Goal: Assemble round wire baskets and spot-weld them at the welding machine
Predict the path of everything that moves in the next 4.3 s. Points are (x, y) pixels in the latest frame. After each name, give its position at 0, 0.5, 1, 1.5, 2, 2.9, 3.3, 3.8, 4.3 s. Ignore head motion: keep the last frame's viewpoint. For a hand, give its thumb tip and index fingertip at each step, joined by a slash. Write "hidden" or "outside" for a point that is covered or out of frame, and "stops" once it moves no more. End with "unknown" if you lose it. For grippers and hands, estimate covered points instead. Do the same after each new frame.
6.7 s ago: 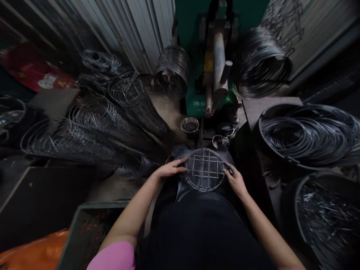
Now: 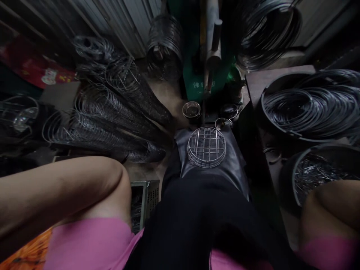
round wire grid basket: (206, 147) (206, 147) (206, 147) (207, 150) (202, 154) (210, 118) stops
bunch of short wire pieces: hidden hidden hidden (245, 142) (245, 139) (228, 127) (219, 120) stops

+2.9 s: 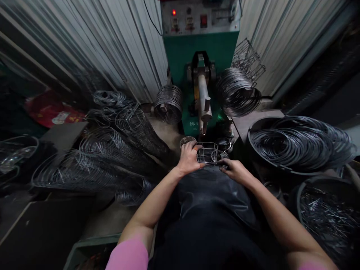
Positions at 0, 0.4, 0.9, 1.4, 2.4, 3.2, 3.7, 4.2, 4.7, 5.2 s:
round wire grid basket: (206, 154) (206, 156) (208, 156) (206, 154) (204, 151) (204, 150) (205, 188) (204, 185) (205, 186) (203, 182)
bunch of short wire pieces: (223, 164) (215, 158) (215, 158) (216, 159) (210, 153) (209, 151) (213, 165) (214, 167) (215, 162) (257, 168)
left hand: (204, 164)/(202, 147) (206, 165)/(205, 150) (206, 166)/(206, 150) (205, 163)/(203, 147) (201, 155)/(199, 140) (203, 154)/(201, 139) (208, 172)/(204, 161) (197, 171)/(194, 163) (199, 173)/(201, 172) (194, 165)/(193, 162)
right hand: (221, 169)/(218, 165) (214, 164)/(214, 159) (213, 161)/(213, 159) (211, 160)/(206, 159) (208, 154)/(202, 153) (208, 151)/(204, 151) (209, 168)/(207, 169) (209, 169)/(208, 169) (208, 164)/(209, 166) (251, 171)/(247, 167)

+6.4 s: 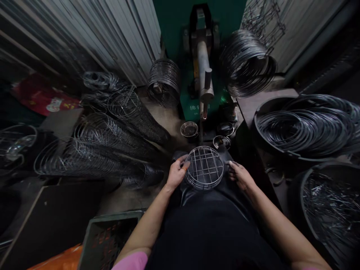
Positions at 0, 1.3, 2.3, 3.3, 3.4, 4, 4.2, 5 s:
round wire grid basket: (204, 167) (204, 168) (204, 166) (199, 167) (198, 151) (206, 139) stops
bunch of short wire pieces: (232, 166) (230, 167) (235, 157) (248, 164) (239, 169) (218, 138) (216, 143) (215, 145)
left hand: (191, 161)/(190, 155) (201, 184)/(187, 161) (204, 141)/(201, 147) (197, 174)/(196, 149) (196, 164)/(194, 140) (205, 150)/(204, 131) (205, 149)/(204, 131) (204, 147)/(202, 129)
right hand: (227, 162)/(227, 164) (221, 166)/(224, 166) (232, 156)/(233, 154) (239, 161)/(239, 158) (233, 165)/(233, 164) (212, 142)/(215, 141) (210, 143)/(208, 144) (209, 146)/(205, 146)

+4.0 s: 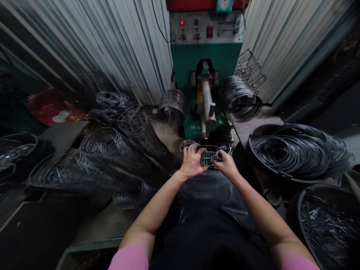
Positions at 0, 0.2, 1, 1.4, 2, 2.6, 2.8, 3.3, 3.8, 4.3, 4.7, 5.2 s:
round wire grid basket: (207, 157) (206, 156) (207, 156) (204, 153) (202, 150) (203, 147) (204, 143) (203, 143) (200, 146) (201, 153) (204, 155) (206, 157)
bunch of short wire pieces: (218, 157) (216, 160) (215, 163) (213, 158) (211, 149) (212, 145) (224, 148) (234, 171) (232, 173) (243, 176) (221, 162) (216, 159)
left hand: (206, 167)/(205, 149) (205, 166)/(205, 149) (204, 165)/(203, 148) (203, 160)/(201, 143) (204, 151)/(200, 137) (204, 146)/(199, 134) (203, 145)/(199, 132) (202, 143)/(196, 129) (195, 150)/(187, 137) (198, 164)/(187, 144) (203, 164)/(198, 143) (205, 165)/(198, 144)
right hand: (212, 160)/(215, 159) (211, 161)/(209, 161) (210, 163)/(206, 163) (207, 158)/(203, 159) (207, 148)/(203, 149) (208, 145)/(204, 143) (216, 148)/(217, 146) (233, 168)/(234, 168) (229, 168)/(231, 166) (234, 174)/(234, 172) (220, 168)/(217, 161) (211, 160)/(207, 160)

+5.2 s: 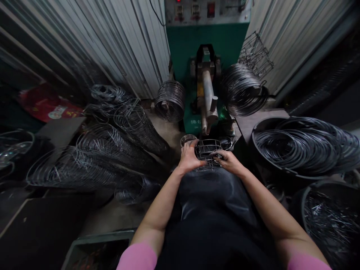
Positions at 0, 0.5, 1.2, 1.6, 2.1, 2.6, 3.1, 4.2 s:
round wire grid basket: (207, 154) (206, 152) (204, 146) (204, 144) (204, 139) (202, 140) (202, 154) (206, 148)
bunch of short wire pieces: (218, 157) (216, 155) (212, 146) (217, 140) (227, 163) (237, 162) (218, 159) (213, 152)
left hand: (206, 163)/(199, 140) (205, 160)/(197, 138) (204, 150)/(196, 131) (204, 144)/(194, 127) (203, 139)/(191, 124) (197, 146)/(185, 134) (200, 164)/(192, 142) (205, 153)/(201, 133)
right hand: (213, 157)/(208, 158) (210, 157)/(207, 156) (209, 147)/(206, 146) (212, 141)/(213, 136) (226, 159)/(227, 159) (230, 162)/(229, 160) (215, 166)/(213, 160) (212, 153)/(204, 151)

